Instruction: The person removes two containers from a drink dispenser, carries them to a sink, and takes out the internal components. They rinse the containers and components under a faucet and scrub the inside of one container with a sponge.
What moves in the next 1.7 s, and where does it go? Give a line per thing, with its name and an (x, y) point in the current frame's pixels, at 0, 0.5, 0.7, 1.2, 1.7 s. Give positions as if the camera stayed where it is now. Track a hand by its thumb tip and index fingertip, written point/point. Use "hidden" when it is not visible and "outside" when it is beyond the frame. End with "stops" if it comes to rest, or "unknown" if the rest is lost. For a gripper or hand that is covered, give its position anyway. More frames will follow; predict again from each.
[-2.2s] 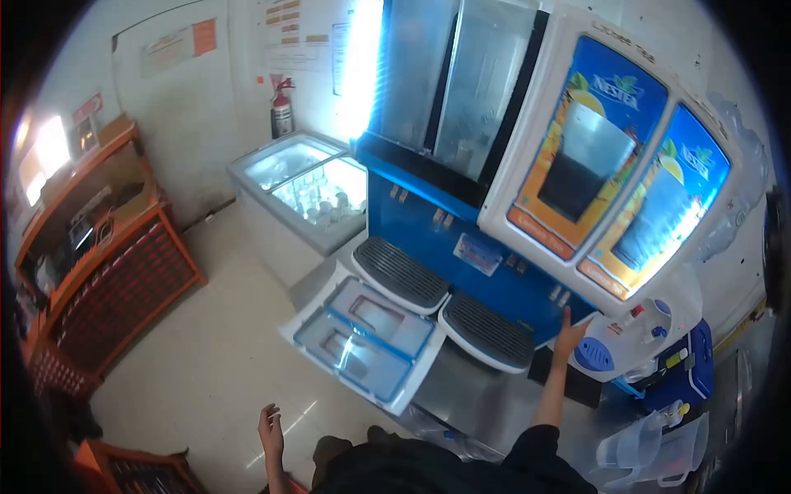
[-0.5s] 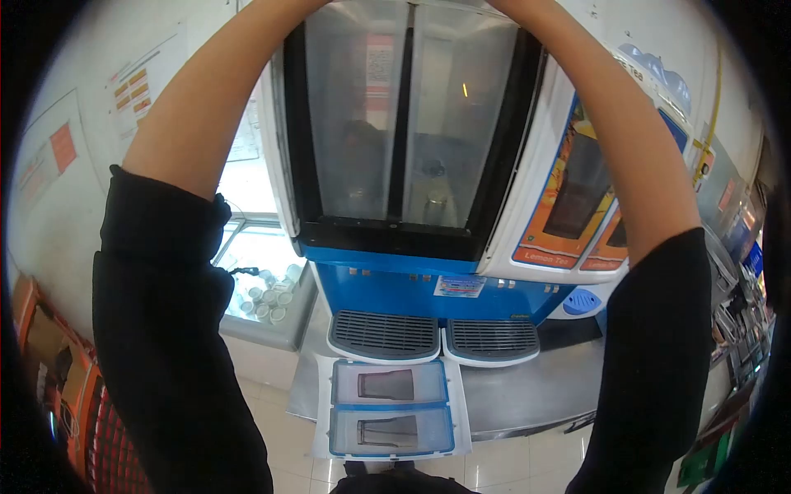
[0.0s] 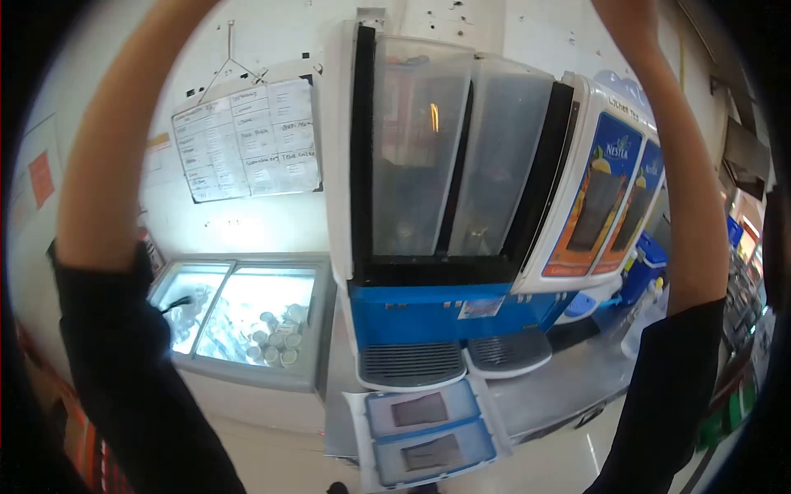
translucent plastic lid: hidden hidden (152, 282) (224, 346) (202, 363)
translucent plastic lid: hidden hidden (198, 265) (252, 343) (231, 363)

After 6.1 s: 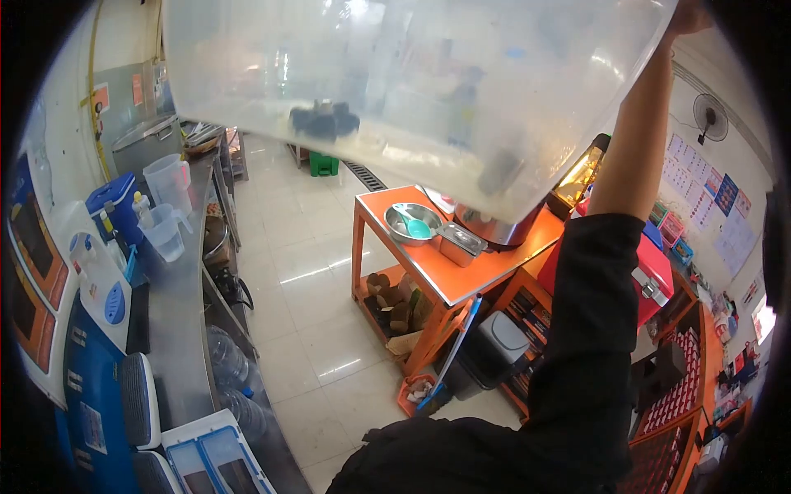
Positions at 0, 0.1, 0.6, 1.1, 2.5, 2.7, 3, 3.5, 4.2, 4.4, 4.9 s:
clear dispenser container: (408, 86) (406, 98) (400, 139) hidden (136, 251) (131, 242) (125, 230) (129, 239) (104, 276) stops
right hand: outside outside (599, 0)/(596, 25) unknown

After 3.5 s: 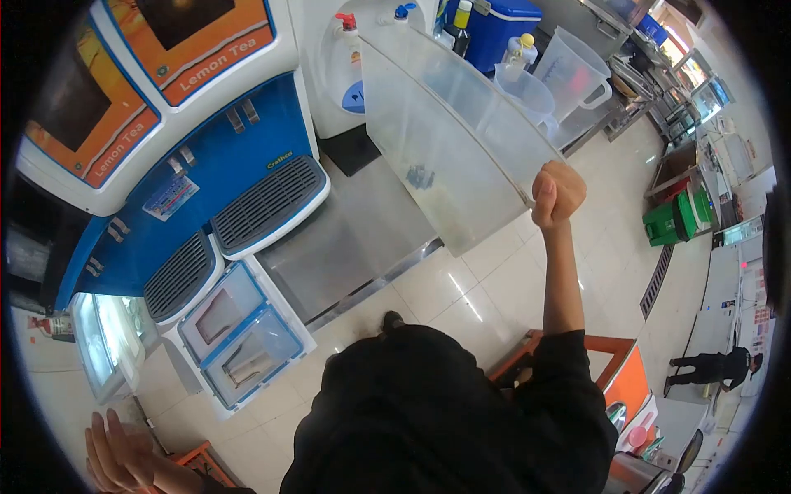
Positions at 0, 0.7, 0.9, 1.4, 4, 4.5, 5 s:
left hand: (122, 443)/(97, 409) (133, 457)/(138, 450) (97, 455)/(97, 446) unknown
right hand: (541, 174)/(543, 194) (549, 239)/(586, 212) (214, 446)/(217, 420) unknown

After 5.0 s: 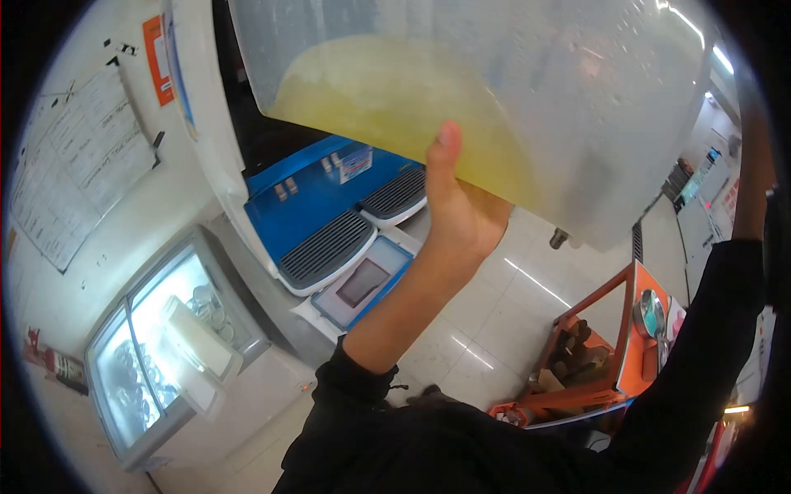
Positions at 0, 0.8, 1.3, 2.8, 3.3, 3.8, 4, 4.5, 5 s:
clear dispenser container: (486, 152) (486, 152) (486, 152) (612, 187) (622, 169) (626, 160) (627, 158) (661, 168) (656, 175)
clear dispenser container with yellow residue: (482, 105) (702, 242) (641, 230) (637, 173) (666, 187) (685, 198) (691, 201) (700, 199) (699, 193)
left hand: (431, 125)/(480, 99) (673, 303)/(684, 310) (594, 191)/(586, 168) (646, 148)/(641, 158) unknown

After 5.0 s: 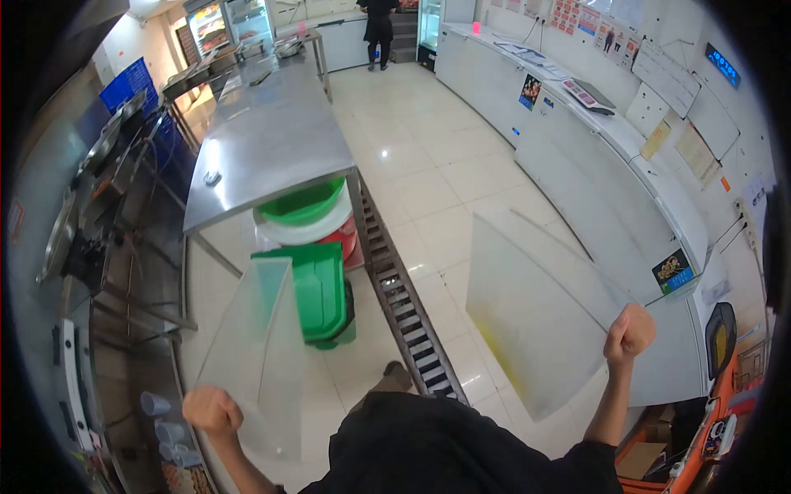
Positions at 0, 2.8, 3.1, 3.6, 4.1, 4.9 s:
clear dispenser container: (260, 358) hidden (362, 15) (343, 2) outside (288, 3)
clear dispenser container with yellow residue: (544, 309) hidden outside (361, 1) outside (299, 9)

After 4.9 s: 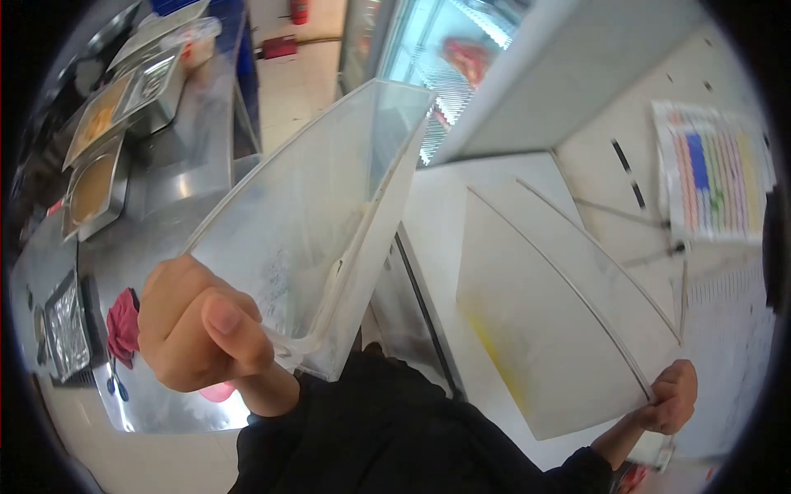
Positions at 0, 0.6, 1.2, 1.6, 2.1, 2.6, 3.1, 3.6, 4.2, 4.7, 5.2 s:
clear dispenser container: (321, 228) outside outside outside outside outside outside outside (577, 31) (605, 58) (620, 72)
clear dispenser container with yellow residue: (562, 309) (373, 12) outside outside outside outside outside (535, 5) (574, 39) (610, 65) (633, 83)
left hand: (226, 281)/(233, 317) outside/(244, 5) outside outside outside outside outside outside (573, 22)/(571, 24) (600, 43)/(598, 45) (618, 56)/(616, 58)
right hand: (678, 393)/(660, 396) outside outside outside outside outside outside (536, 2)/(534, 3) (577, 40)/(575, 38) (614, 63)/(612, 62) (640, 80)/(638, 83)

